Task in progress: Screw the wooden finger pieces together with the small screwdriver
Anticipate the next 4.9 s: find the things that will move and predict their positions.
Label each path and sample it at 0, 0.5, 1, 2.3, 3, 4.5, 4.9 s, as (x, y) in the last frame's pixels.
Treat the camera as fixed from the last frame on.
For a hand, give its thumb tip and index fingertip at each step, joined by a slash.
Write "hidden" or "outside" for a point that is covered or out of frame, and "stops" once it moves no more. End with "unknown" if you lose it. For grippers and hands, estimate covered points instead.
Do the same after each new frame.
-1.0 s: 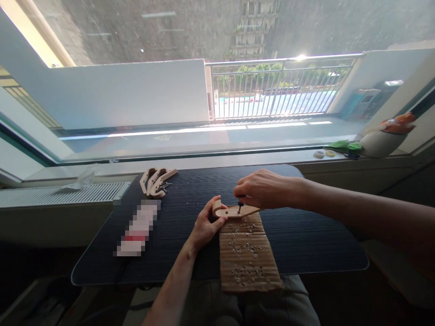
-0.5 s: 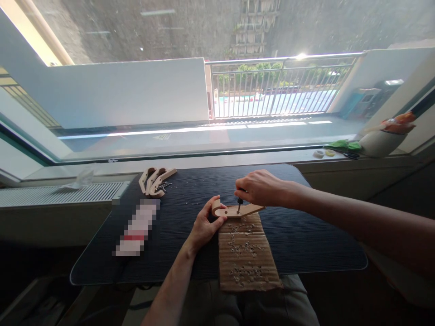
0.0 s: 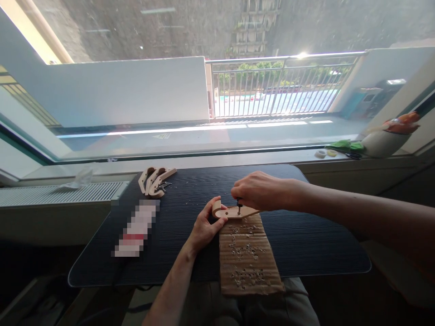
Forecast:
small black-handled screwdriver: (239, 205) (239, 205) (239, 206) (242, 200) (241, 208) (242, 193) (240, 190)
right hand: (241, 200)/(244, 202) (236, 201)/(242, 199) (236, 197)/(241, 196) (243, 202)/(240, 195) (241, 199)/(250, 201) (240, 190)/(243, 194) (236, 187)/(239, 191)

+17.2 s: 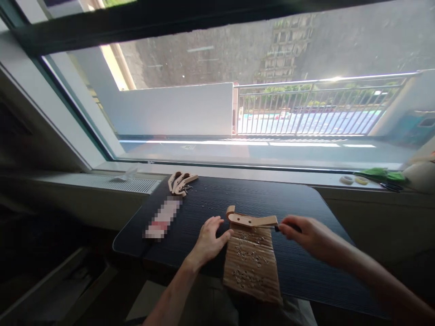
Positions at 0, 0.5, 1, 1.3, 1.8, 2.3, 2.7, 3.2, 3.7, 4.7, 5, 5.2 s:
small black-handled screwdriver: (280, 227) (274, 236) (270, 231) (261, 221) (254, 259) (246, 276) (255, 267) hidden hidden hidden hidden hidden
curved wooden finger piece: (247, 221) (246, 207) (233, 204) (228, 218) (235, 240) (234, 240) (237, 244) (236, 238) (239, 239) stops
corrugated cardboard block with holes: (251, 261) (245, 247) (253, 230) (247, 232) (245, 231) (248, 232) (252, 239) (249, 235) (250, 235) stops
left hand: (230, 232)/(226, 222) (243, 222)/(238, 212) (239, 235)/(228, 218) (215, 230)/(226, 224) (236, 251)/(229, 226) (239, 252)/(229, 230) (243, 260)/(232, 234) (241, 254)/(231, 234) (243, 257)/(232, 236) stops
right hand: (279, 224)/(280, 232) (285, 242)/(276, 237) (279, 241)/(268, 236) (269, 229)/(261, 222) (263, 274)/(255, 252) (250, 286)/(245, 267) (259, 275)/(250, 256) (255, 282)/(246, 270) (250, 278)/(250, 273) (251, 282)/(248, 270) (248, 271)/(247, 261) (253, 278)/(248, 267)

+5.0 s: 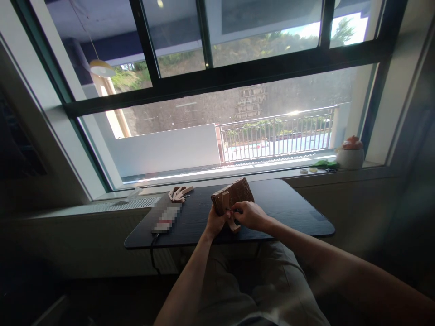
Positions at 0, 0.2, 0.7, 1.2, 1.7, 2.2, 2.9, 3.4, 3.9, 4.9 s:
small black-handled screwdriver: hidden hidden hidden hidden (241, 213) (239, 212) (238, 213) (236, 213) (238, 217) (240, 224)
curved wooden finger piece: (228, 210) (229, 209) (230, 209) (229, 208) (230, 211) (231, 212) (229, 212) (229, 211) (230, 211) (231, 221)
corrugated cardboard block with holes: (234, 196) (234, 196) (234, 195) (235, 196) (234, 197) (235, 197) (234, 198) (234, 198) (234, 198) (238, 205)
left hand: (233, 213)/(224, 205) (232, 213)/(225, 205) (233, 213)/(225, 204) (232, 214)/(224, 205) (233, 213)/(225, 204) (232, 218)/(225, 202) (232, 217)/(223, 203) (233, 215)/(222, 205) (233, 216)/(223, 206) (237, 227)/(226, 212)
right hand: (233, 212)/(233, 213) (237, 217)/(235, 216) (234, 211)/(235, 212) (234, 217)/(234, 218) (242, 218)/(234, 207) (244, 214)/(235, 211) (243, 216)/(241, 217) (239, 215)/(239, 217) (243, 216)/(239, 216) (242, 224)/(243, 227)

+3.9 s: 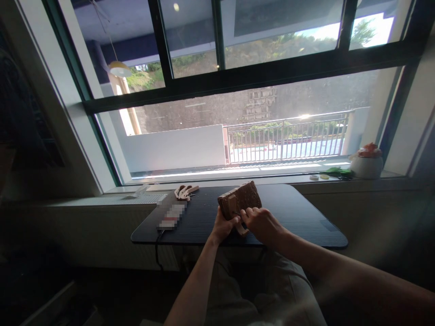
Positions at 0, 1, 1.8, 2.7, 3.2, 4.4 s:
small black-handled screwdriver: (244, 219) (247, 227) (247, 228) (251, 232) (247, 228) (249, 229)
curved wooden finger piece: (236, 213) (237, 224) (238, 226) stops
corrugated cardboard block with holes: (241, 200) (245, 208) stops
left hand: (239, 218)/(229, 207) (243, 230)/(232, 214) stops
right hand: (249, 219)/(245, 219) (248, 227)/(250, 230) (251, 230)/(248, 228) (250, 239)/(244, 224) (252, 229)/(248, 228) (252, 234)/(251, 232)

